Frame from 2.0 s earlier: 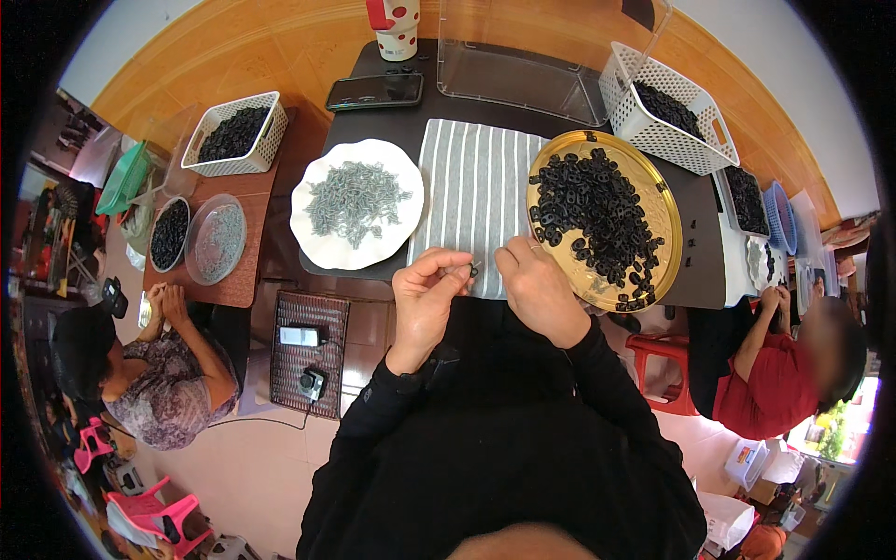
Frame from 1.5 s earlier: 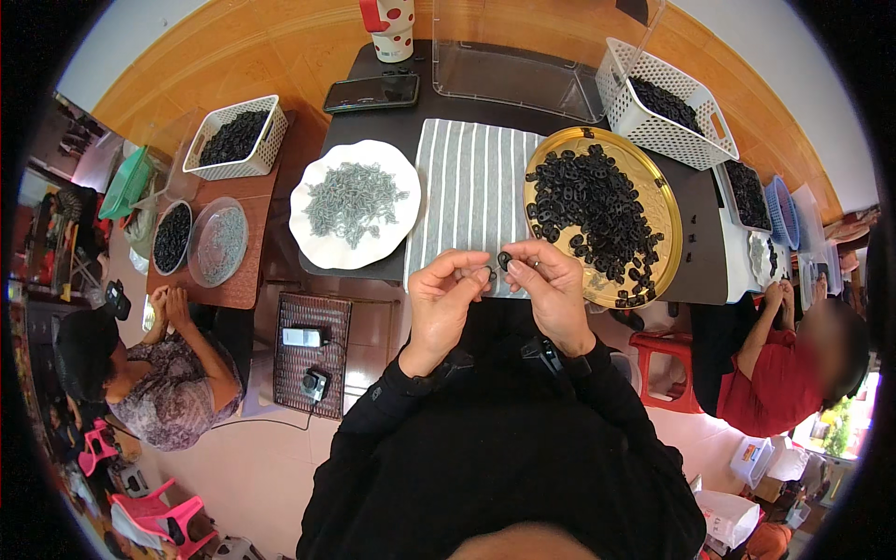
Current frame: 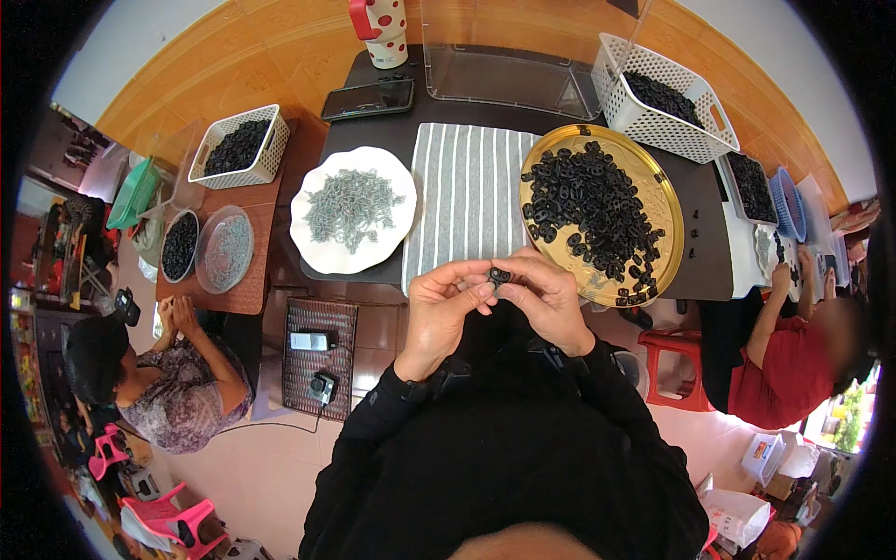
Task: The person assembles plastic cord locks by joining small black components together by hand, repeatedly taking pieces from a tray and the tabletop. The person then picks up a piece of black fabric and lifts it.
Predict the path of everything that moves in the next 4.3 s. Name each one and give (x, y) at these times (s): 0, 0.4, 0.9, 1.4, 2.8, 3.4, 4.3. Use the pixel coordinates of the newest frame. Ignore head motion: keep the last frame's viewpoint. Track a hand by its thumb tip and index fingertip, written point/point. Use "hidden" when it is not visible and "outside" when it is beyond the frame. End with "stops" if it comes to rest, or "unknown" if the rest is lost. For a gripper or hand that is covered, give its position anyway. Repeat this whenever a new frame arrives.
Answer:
black oval cord lock housing: (500, 276) (499, 276) (498, 276) (498, 275) (510, 287) (530, 283) hidden
left hand: (485, 286)/(488, 263) (488, 287)/(489, 265) (490, 288)/(490, 266) (489, 287)/(490, 261) (505, 298)/(507, 277) (497, 291)/(498, 258) (505, 298)/(511, 281)
right hand: (502, 289)/(496, 261) (504, 287)/(495, 263) (509, 276)/(500, 266) (505, 289)/(499, 263) (514, 293)/(516, 273) (535, 296)/(530, 280) (577, 191)/(579, 184)

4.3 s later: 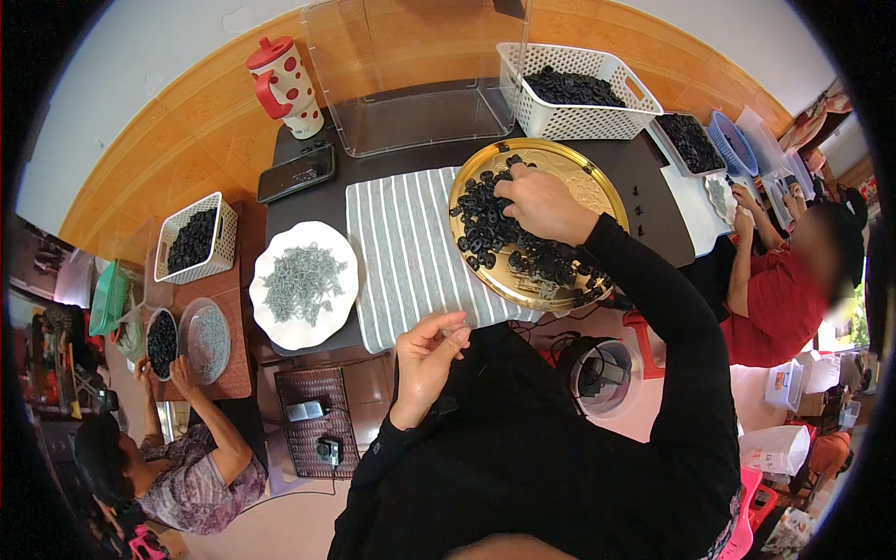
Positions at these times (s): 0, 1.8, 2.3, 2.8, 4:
left hand: (464, 331)/(465, 314) (524, 299)/(530, 282) (456, 309)/(459, 289) (462, 298)/(466, 286) (516, 275)/(512, 282)
right hand: (509, 209)/(510, 201) (542, 286)/(541, 273) (539, 285)/(531, 271) (551, 275)/(541, 262) (539, 276)/(535, 262)

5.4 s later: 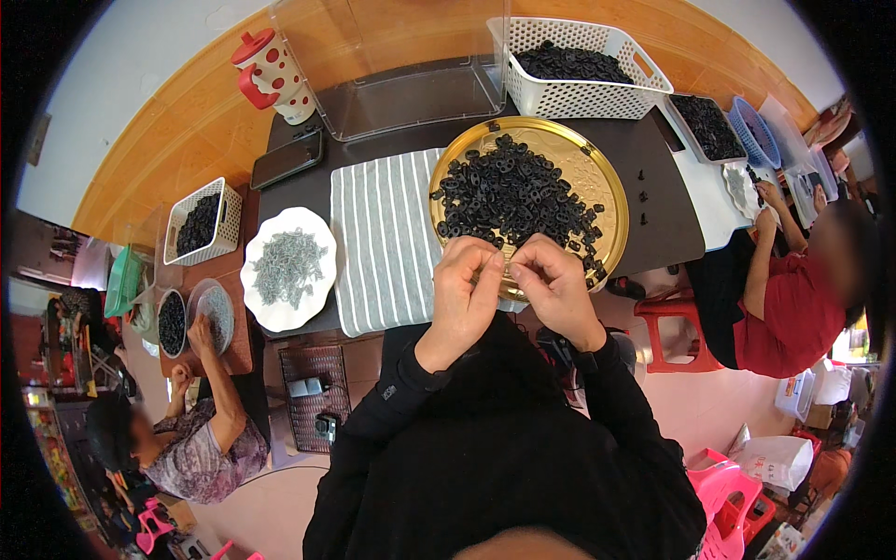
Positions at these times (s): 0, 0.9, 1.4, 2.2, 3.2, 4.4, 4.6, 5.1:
small black cord lock plunger: hidden (441, 276) (442, 275) (465, 291) (451, 294) (430, 293) (433, 294) (413, 306)
black oval cord lock housing: hidden hidden hidden hidden hidden (476, 257) (483, 251) (431, 288)
left hand: (494, 257)/(496, 262) (433, 282)/(443, 265) (442, 283)/(449, 270) (458, 295)/(458, 275) (447, 297)/(446, 279) (429, 295)/(427, 283) (431, 295)/(429, 283) (411, 307)/(408, 292)
right hand: (517, 267)/(516, 268) (520, 277)/(516, 272) (523, 281)/(517, 277) (478, 286)/(473, 283) (464, 300)/(465, 261) (488, 263)/(480, 250) (493, 255)/(483, 241) (438, 288)/(426, 277)

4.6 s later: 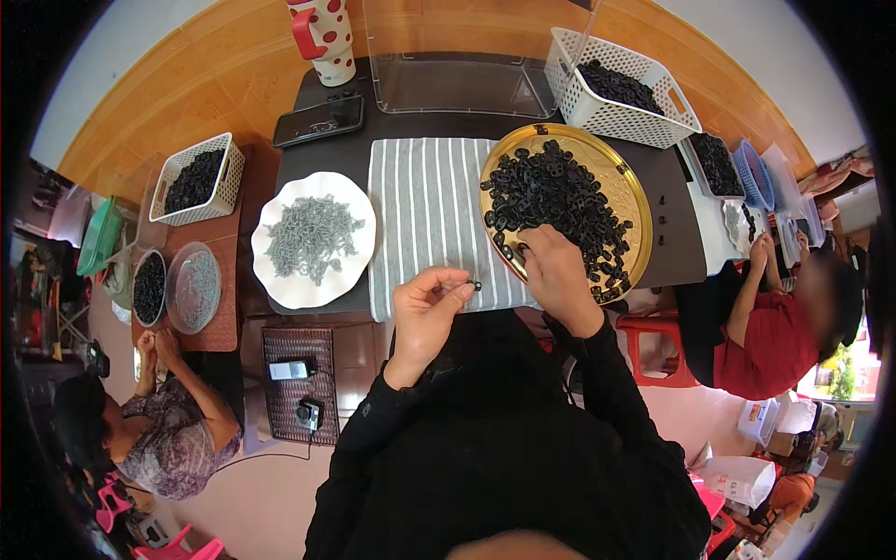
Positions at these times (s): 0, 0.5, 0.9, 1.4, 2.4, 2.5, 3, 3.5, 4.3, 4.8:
small black cord lock plunger: (476, 286) (457, 295) (467, 306) (438, 302) (443, 309) (449, 311) (469, 305) (469, 303) hidden hidden
black oval cord lock housing: (521, 249) (473, 279) (464, 284) (456, 281) (459, 284) (460, 283) (460, 292) (461, 294) (469, 299) (472, 309)
left hand: (469, 287)/(469, 274) (449, 297)/(448, 281) (458, 308)/(459, 276) (432, 305)/(427, 276) (437, 313)/(434, 287) (443, 313)/(440, 285) (459, 311)/(458, 280) (462, 307)/(460, 281) (463, 313)/(464, 287) (467, 318)/(468, 300)
right hand: (530, 254)/(523, 239) (480, 281)/(469, 268) (475, 281)/(465, 274) (468, 293)/(471, 290) (472, 281)/(466, 276) (472, 283)/(467, 278) (472, 288)/(470, 281) (471, 289)/(470, 284) (473, 314)/(471, 294) (478, 317)/(475, 297)

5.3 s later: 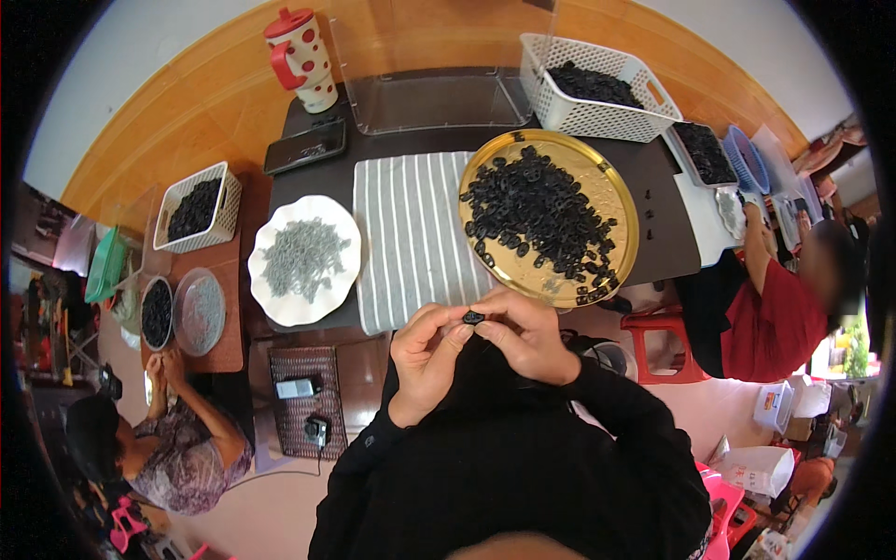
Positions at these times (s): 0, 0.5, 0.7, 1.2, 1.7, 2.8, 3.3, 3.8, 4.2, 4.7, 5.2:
black oval cord lock housing: hidden hidden hidden (497, 262) (491, 310) hidden (458, 284) stops
left hand: (465, 327)/(464, 304) (448, 315)/(450, 308) (451, 317)/(455, 310) (461, 316)/(463, 311) (481, 305)/(490, 292) (434, 283)/(435, 265) (427, 281)/(431, 267) (426, 278)/(428, 273) (478, 281)/(480, 270) (495, 300)/(505, 266) (486, 294)/(491, 276)
right hand: (481, 328)/(475, 311) (572, 185)/(566, 176) (523, 247)/(518, 241) (505, 258)/(508, 255) (503, 315)/(505, 308) (477, 355)/(474, 353) (475, 310)/(471, 287) (571, 266)/(569, 261) (552, 269)/(547, 259) (518, 301)/(514, 291) (551, 269)/(549, 258)

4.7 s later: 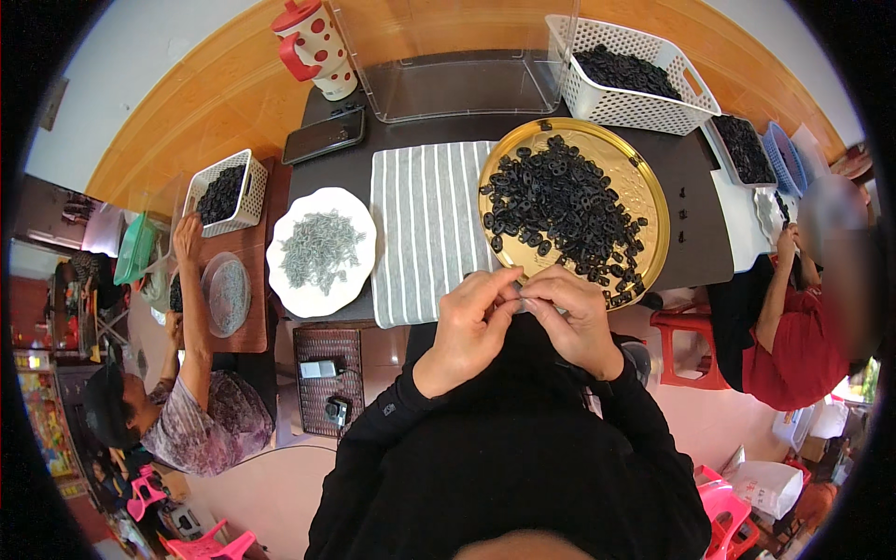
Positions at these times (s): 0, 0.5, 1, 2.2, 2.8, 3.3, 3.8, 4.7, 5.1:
left hand: (509, 301)/(519, 266) (499, 294)/(504, 276) (504, 260)/(509, 251) (313, 166)/(328, 118) (311, 161)/(330, 114) (306, 152)/(320, 96) (493, 309)/(494, 290) (560, 303)/(563, 296) (517, 270)/(521, 259)
right hand: (531, 303)/(527, 294) (569, 271)/(567, 259) (587, 278)/(590, 263) (609, 281)/(613, 266) (606, 280)/(610, 264) (609, 287)/(613, 272) (595, 290)/(599, 275) (574, 301)/(574, 301) (603, 284)/(604, 284)

